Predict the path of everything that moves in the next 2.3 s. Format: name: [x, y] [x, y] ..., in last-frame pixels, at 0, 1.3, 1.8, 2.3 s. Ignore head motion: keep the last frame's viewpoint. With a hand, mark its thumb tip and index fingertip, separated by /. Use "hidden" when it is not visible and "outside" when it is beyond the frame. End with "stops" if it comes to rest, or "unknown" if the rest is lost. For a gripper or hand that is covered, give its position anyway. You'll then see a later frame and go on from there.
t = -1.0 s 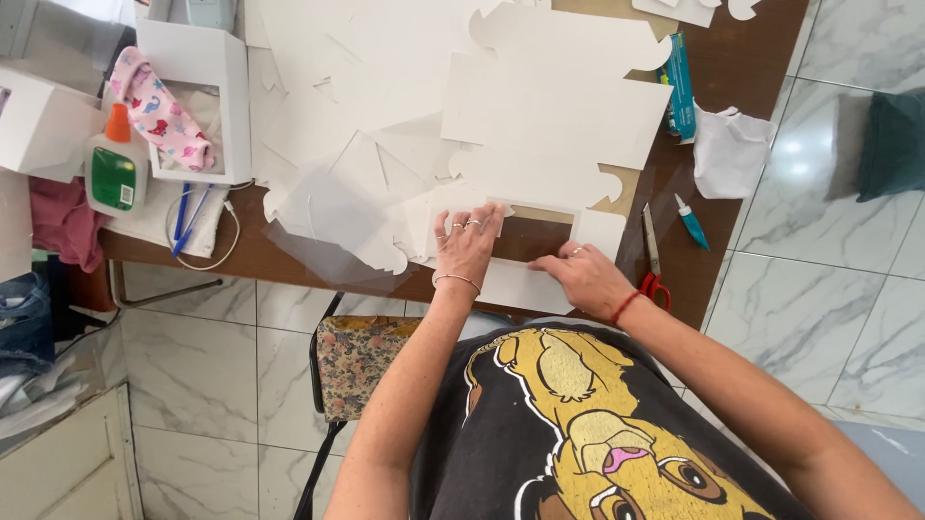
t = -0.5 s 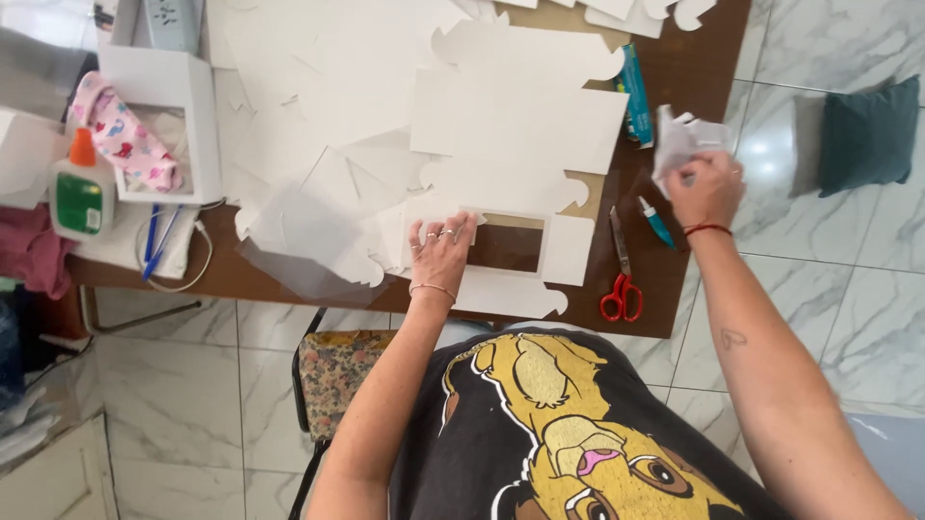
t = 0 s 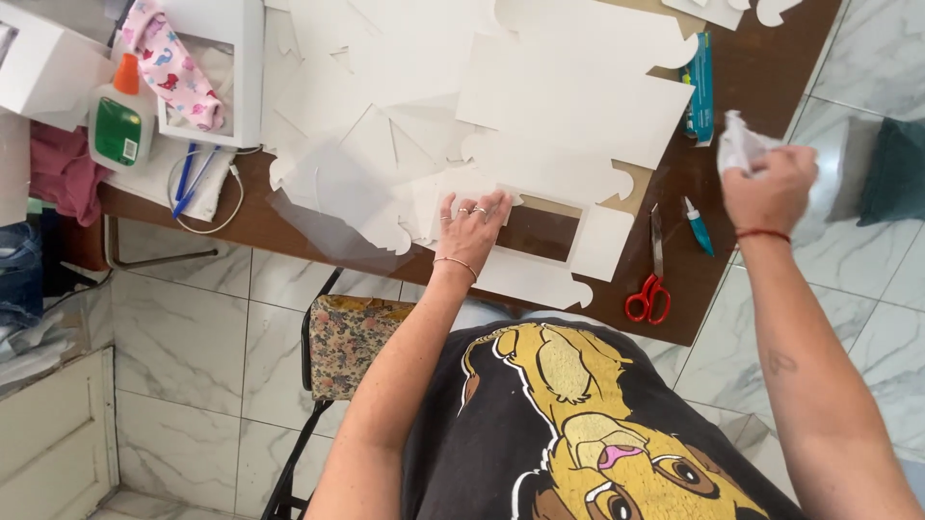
white cloth: [744, 147] [590, 262] [626, 271] [553, 221]
left hand: [475, 229]/[507, 196] [490, 220]/[507, 198] [496, 217]/[504, 196] [503, 284]/[499, 242]
right hand: [743, 171]/[753, 177] [516, 267]/[518, 253] [571, 271]/[571, 259] [485, 232]/[484, 223]

